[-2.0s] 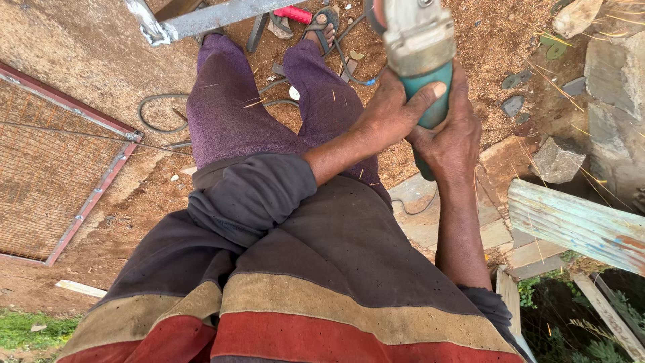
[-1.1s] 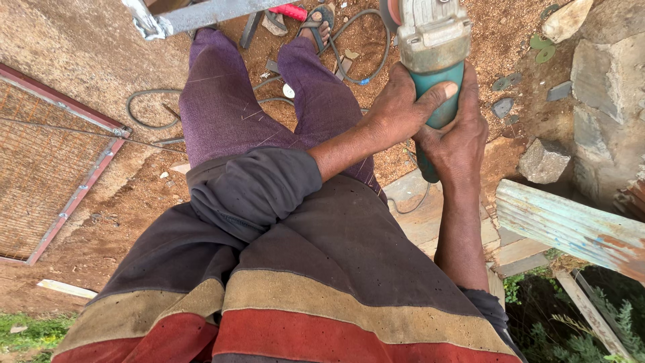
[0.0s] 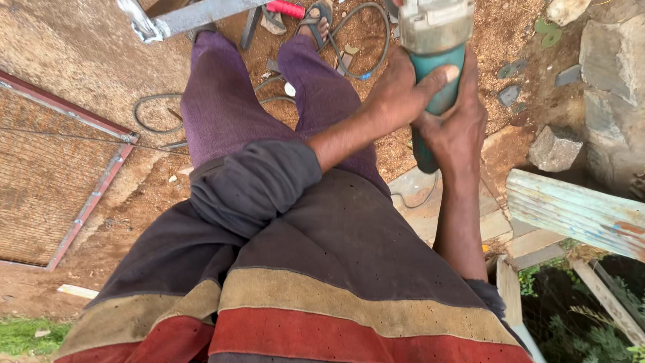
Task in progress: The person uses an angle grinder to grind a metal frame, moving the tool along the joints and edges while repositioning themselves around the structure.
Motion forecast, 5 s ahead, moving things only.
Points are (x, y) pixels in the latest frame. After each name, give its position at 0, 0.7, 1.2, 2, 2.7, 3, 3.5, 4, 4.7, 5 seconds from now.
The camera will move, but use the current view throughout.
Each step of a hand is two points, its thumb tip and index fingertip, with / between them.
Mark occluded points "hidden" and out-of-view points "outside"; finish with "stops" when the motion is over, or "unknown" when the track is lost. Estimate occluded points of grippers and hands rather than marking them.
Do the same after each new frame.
teal angle grinder: (436, 54) (443, 48) (435, 61) (429, 68) (416, 65) (442, 58) (456, 57) (454, 59) (450, 57) (451, 47)
left hand: (442, 75)/(410, 53) (451, 68)/(416, 46) (445, 85)/(409, 50) (436, 90)/(408, 47) (426, 89)/(402, 44) (445, 77)/(422, 41) (460, 73)/(442, 29) (455, 71)/(436, 34) (455, 64)/(433, 33) (459, 65)/(424, 35)
right hand: (412, 104)/(468, 51) (413, 99)/(472, 44) (403, 105)/(468, 59) (401, 106)/(460, 62) (392, 108)/(454, 60) (408, 97)/(475, 54) (414, 85)/(493, 55) (417, 85)/(491, 54) (416, 89)/(488, 44) (425, 85)/(493, 39)

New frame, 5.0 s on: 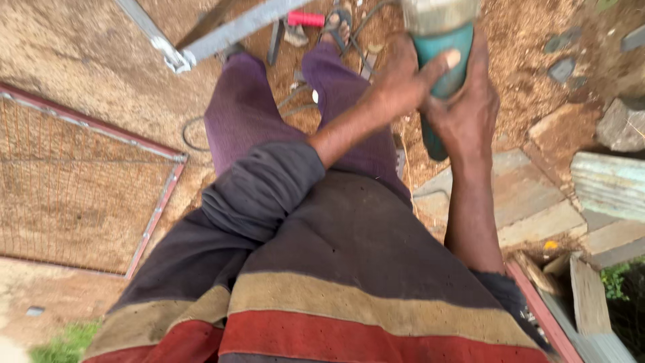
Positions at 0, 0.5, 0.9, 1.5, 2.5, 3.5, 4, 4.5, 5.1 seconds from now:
teal angle grinder: (441, 42) (440, 25) (484, 40) (493, 35) (462, 67) (354, 43) (376, 31) (352, 31) (363, 28)
welded grey metal frame: (217, 34) (217, 34) outside (118, 50) (49, 142) (115, 96) stops
left hand: (453, 59)/(417, 36) (360, 26)/outside outside outside (231, 22)/(216, 22) (376, 54)/(348, 21) (396, 45)/(376, 16) (371, 46)/(353, 11) (379, 48)/(359, 15)
right hand: (422, 84)/(480, 27) (417, 84)/(486, 11) (444, 91)/(512, 44) (455, 86)/(523, 36) (433, 118)/(487, 67) (345, 94)/(378, 19) (353, 83)/(396, 15) (344, 81)/(382, 13) (348, 81)/(384, 12)

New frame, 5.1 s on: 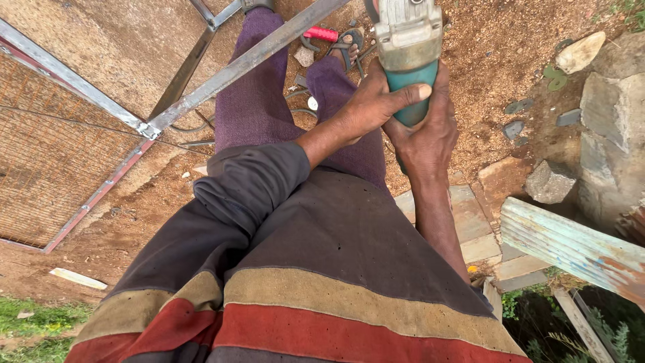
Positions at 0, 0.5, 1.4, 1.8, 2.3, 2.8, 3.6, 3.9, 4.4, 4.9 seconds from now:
teal angle grinder: (410, 67) (408, 63) (416, 62) (416, 62) (407, 65) (407, 65) (406, 58) (410, 61) (396, 64) (404, 63)
left hand: (423, 90)/(402, 51) (422, 86)/(406, 43) (429, 84)/(406, 42) (428, 83)/(406, 40) (422, 86)/(408, 50) (422, 86)/(396, 45) (420, 81)/(391, 51) (423, 87)/(391, 53) (410, 87)/(383, 55) (418, 84)/(387, 48)

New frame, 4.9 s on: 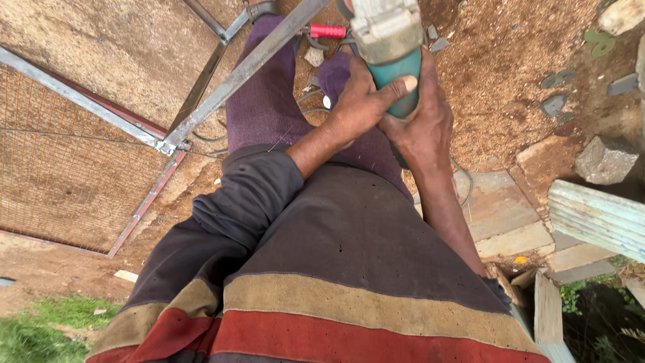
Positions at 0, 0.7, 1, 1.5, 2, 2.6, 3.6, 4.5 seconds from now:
teal angle grinder: (392, 61) (396, 64) (406, 68) (403, 70) (404, 70) (382, 75) (393, 64) (403, 68)
left hand: (409, 80)/(376, 47) (412, 87)/(384, 47) (422, 91)/(390, 52) (419, 92)/(390, 50) (420, 93)/(388, 50) (395, 95)/(366, 70) (410, 85)/(377, 46) (411, 95)/(385, 55)
right hand: (368, 108)/(424, 46) (375, 113)/(431, 54) (375, 114)/(433, 59) (374, 114)/(434, 57) (377, 115)/(431, 61) (366, 118)/(413, 59) (374, 107)/(427, 46) (380, 112)/(434, 56)

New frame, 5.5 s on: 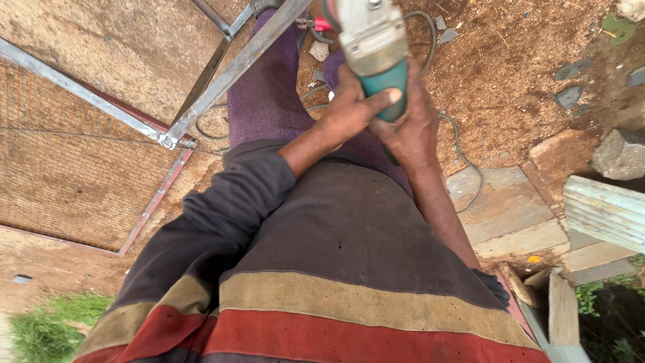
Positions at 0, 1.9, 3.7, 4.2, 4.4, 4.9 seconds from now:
teal angle grinder: (381, 71) (434, 76) (455, 96) (462, 97) (465, 91) (459, 75)
welded grey metal frame: (202, 81) outside (87, 11) (122, 33) (100, 21) outside
left hand: (394, 92)/(362, 60) outside outside outside unknown
right hand: (364, 110)/(415, 52) (403, 122)/(452, 85) (429, 123)/(469, 94) (437, 130)/(476, 98) (438, 124)/(476, 92) (431, 113)/(483, 76)

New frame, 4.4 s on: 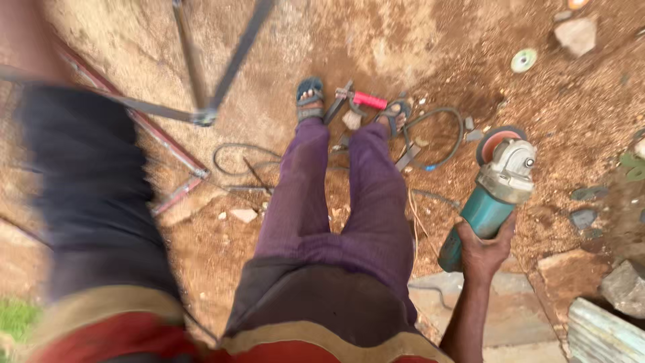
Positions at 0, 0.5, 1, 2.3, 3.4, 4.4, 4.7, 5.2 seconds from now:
teal angle grinder: (494, 198) (491, 181) (466, 171) (455, 151) (450, 150) (453, 149) (454, 146) (469, 140)
welded grey metal frame: (193, 66) (153, 33) (274, 126) (276, 141) stops
right hand: (461, 221)/(505, 202) (458, 208)/(514, 188) (437, 207)/(495, 174) (420, 181)/(481, 154) (420, 179)/(477, 150) (424, 176)/(484, 147) (422, 176)/(484, 146) (431, 171)/(499, 146)

